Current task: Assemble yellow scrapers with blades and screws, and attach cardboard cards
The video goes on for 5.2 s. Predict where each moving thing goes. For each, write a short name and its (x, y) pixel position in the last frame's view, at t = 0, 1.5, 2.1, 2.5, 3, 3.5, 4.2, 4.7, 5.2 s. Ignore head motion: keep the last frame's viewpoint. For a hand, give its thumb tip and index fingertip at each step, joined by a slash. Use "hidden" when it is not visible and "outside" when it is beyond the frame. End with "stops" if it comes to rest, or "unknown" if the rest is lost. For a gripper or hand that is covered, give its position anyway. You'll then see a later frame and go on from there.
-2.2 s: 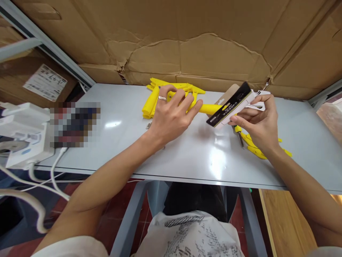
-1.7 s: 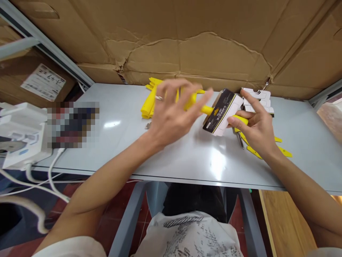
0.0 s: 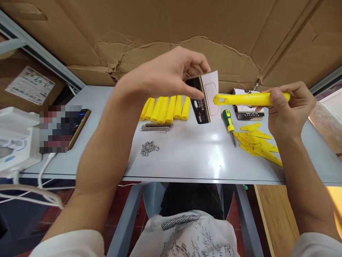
assembled yellow scraper: (252, 99) (280, 124) (279, 119) (278, 116) stops
black and white cardboard sleeve: (204, 97) (273, 99) stops
yellow T-shaped scraper handle: (186, 108) (186, 108) (186, 108) (187, 109) (206, 127) (205, 128) (206, 125) (211, 131) (211, 142)
pile of yellow scraper handles: (162, 109) (162, 109) (162, 105) (160, 102) (161, 102) (159, 101) (159, 101) (157, 98) (157, 98)
left hand: (206, 100)/(210, 85) (167, 89)/(169, 86) (161, 91)/(152, 86) (165, 100)/(157, 94) (168, 103)/(156, 90) (157, 96)/(153, 91) (158, 85)/(149, 80) (190, 113)/(190, 101) (191, 120)/(188, 118)
right hand: (269, 95)/(271, 97) (267, 106)/(272, 101) (252, 98)/(249, 93) (185, 103)/(185, 103) (197, 118)/(197, 111) (163, 117)/(169, 103) (201, 116)/(208, 108) (211, 130)/(201, 119) (203, 141)/(200, 127)

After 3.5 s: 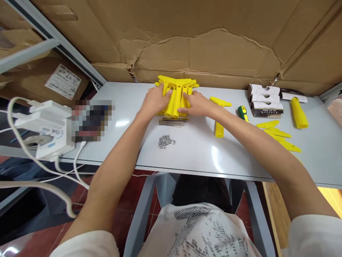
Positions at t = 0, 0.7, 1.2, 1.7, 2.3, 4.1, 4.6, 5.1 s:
yellow T-shaped scraper handle: (219, 124) (220, 122) (228, 127) (228, 138) (228, 150) (231, 148) stops
steel scraper blade: hidden hidden hidden hidden hidden (265, 92) (240, 101) (235, 103)
stack of steel blades: (172, 122) (172, 122) hidden hidden (184, 123) (180, 124) (176, 122) (175, 122)
left hand: (173, 91)/(169, 87) (176, 81)/(167, 76) (208, 109)/(207, 97) (209, 116)/(206, 114) (189, 121)/(188, 121) (204, 108)/(208, 113) (169, 117)/(171, 121) unknown
right hand: (179, 113)/(184, 99) (216, 112)/(223, 105) (228, 125)/(218, 114) (220, 136)/(216, 123) (217, 136)/(220, 132) (249, 101)/(252, 103) (233, 121)/(237, 117) (233, 121)/(234, 120)

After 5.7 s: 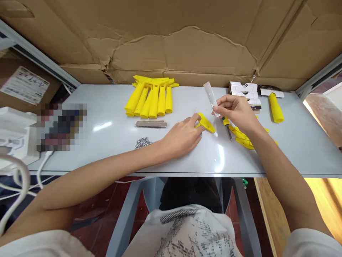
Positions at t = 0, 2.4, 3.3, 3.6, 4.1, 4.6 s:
yellow T-shaped scraper handle: (202, 124) (166, 109) (167, 149) (167, 150) (168, 149) (166, 147)
steel scraper blade: (211, 99) (186, 101) (203, 127) (200, 125) (201, 127) (205, 126)
yellow clamp plate: hidden (248, 120) (214, 113) (207, 124) (205, 127) (200, 127)
left hand: (200, 135)/(200, 134) (190, 105)/(178, 112) (208, 128)/(202, 130) (203, 129)/(204, 129) (200, 130)/(203, 128) (210, 138)/(203, 133)
right hand: (209, 109)/(215, 108) (252, 123)/(248, 116) (213, 118)/(223, 94) (207, 125)/(209, 115) (201, 124)/(206, 126) (196, 130)/(203, 132)

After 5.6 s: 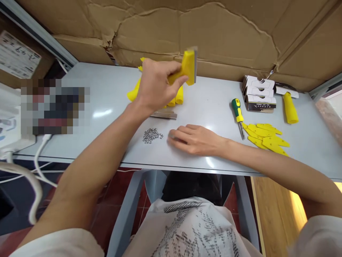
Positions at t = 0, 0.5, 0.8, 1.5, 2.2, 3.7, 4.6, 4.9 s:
yellow T-shaped scraper handle: (172, 78) (154, 89) (163, 89) (169, 106) (158, 93) (138, 75) stops
steel scraper blade: (195, 64) (207, 92) (211, 103) (217, 127) (206, 91) (175, 51) (171, 50) (172, 50)
yellow clamp plate: (188, 67) (200, 90) (206, 103) (212, 124) (199, 93) (167, 56) stops
left hand: (193, 83)/(186, 86) (196, 93)/(190, 97) (197, 103)/(200, 108) (200, 125)/(209, 124) (188, 94)/(198, 86) (168, 63)/(166, 57) (168, 63)/(163, 57) (167, 64)/(163, 57)
right hand: (180, 141)/(172, 140) (172, 140)/(176, 144) (227, 95)/(224, 93) (216, 110)/(211, 113) (252, 114)/(246, 99) (137, 151)/(138, 132) (137, 148)/(132, 140) (145, 145)/(144, 146)

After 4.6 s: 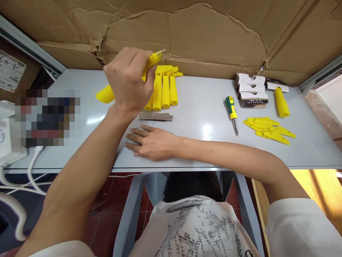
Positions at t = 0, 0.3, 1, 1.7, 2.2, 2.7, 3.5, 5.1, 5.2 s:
yellow T-shaped scraper handle: (128, 79) (130, 78) (135, 82) (136, 84) (137, 84) (139, 83) (137, 84) (128, 75) (127, 75)
steel scraper blade: (161, 52) (162, 52) (166, 61) (165, 63) (165, 64) (166, 64) (165, 63) (154, 47) (152, 46)
yellow clamp plate: (154, 58) (156, 58) (160, 65) (160, 67) (160, 68) (161, 67) (160, 67) (149, 53) (148, 52)
pile of small screws: (143, 142) hidden hidden hidden hidden hidden (262, 135) stops
bunch of yellow clamp plates: (274, 133) (274, 133) (274, 133) (274, 133) (274, 133) (274, 133) (280, 129) (287, 107) (288, 106)
left hand: (159, 65)/(153, 59) (158, 66)/(153, 60) (158, 73)/(161, 67) (160, 77)/(159, 70) (161, 75)/(160, 69) (161, 75)/(162, 69) (160, 77)/(159, 71) (153, 70)/(148, 66) (152, 70)/(147, 66)
right hand: (135, 152)/(128, 144) (142, 148)/(142, 149) (206, 154)/(195, 151) (251, 162)/(239, 153) (258, 147)/(248, 140) (256, 139)/(248, 134) (276, 148)/(273, 131) (288, 113)/(306, 111) (290, 112)/(308, 110)

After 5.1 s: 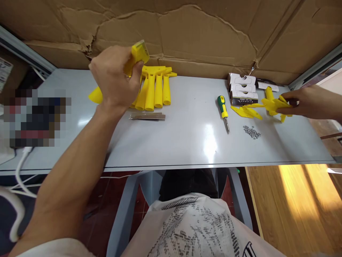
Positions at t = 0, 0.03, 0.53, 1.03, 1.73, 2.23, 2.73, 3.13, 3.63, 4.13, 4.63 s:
yellow T-shaped scraper handle: (118, 75) (117, 75) (110, 69) (105, 65) (112, 71) (115, 73) (121, 75) (118, 75) (118, 76) (115, 74) (111, 69)
steel scraper blade: (143, 47) (142, 46) (131, 38) (126, 33) (135, 44) (139, 47) (145, 47) (145, 48) (144, 49) (142, 44) (130, 37)
yellow clamp plate: (139, 53) (138, 52) (127, 44) (122, 40) (131, 49) (134, 53) (142, 56) (141, 55) (140, 57) (139, 52) (126, 44)
bunch of yellow clamp plates: (275, 106) (276, 105) (164, 131) (154, 132) (143, 132) stops
bunch of yellow clamp plates: (247, 111) (247, 111) (247, 111) (247, 111) (247, 111) (252, 115) (246, 113) (246, 111) (243, 108) (244, 96) (124, 123)
left hand: (143, 70)/(138, 66) (143, 70)/(138, 66) (135, 65)/(125, 60) (130, 60)/(121, 57) (136, 66)/(125, 65) (141, 68)/(132, 66) (141, 65)/(139, 60) (143, 67)/(140, 62) (148, 68)/(141, 65) (140, 65)/(138, 59) (131, 58)/(131, 59)
right hand: (277, 111)/(292, 109) (278, 111)/(294, 108) (185, 127)/(183, 131) unknown

